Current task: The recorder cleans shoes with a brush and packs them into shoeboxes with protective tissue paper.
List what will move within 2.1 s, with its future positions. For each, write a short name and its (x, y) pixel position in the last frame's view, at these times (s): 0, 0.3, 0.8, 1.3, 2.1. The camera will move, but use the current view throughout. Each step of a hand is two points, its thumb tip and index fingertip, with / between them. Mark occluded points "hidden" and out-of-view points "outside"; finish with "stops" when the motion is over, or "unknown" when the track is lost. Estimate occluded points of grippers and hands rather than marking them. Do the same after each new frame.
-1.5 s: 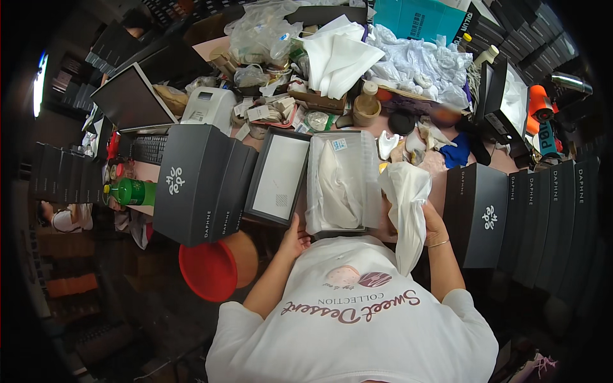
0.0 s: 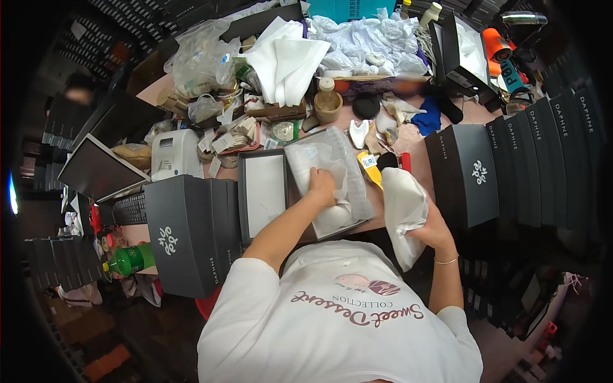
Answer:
shoe in white wrapping bag: (404, 213) (319, 190) (326, 192) (322, 192) (324, 198)
shoe in white wrapping bag: (326, 194) (318, 193) (302, 189) (302, 201) (302, 201)
open gray shoebox: (328, 188) (316, 197) stops
left hand: (337, 202)/(329, 179) (336, 201)/(330, 174) (306, 207)/(308, 197) (337, 200)/(325, 188) (291, 224)/(282, 215)
right hand: (398, 232)/(406, 184) (324, 193)/(322, 164) (350, 174)/(347, 162) (369, 163)/(366, 157) (371, 231)/(367, 230)

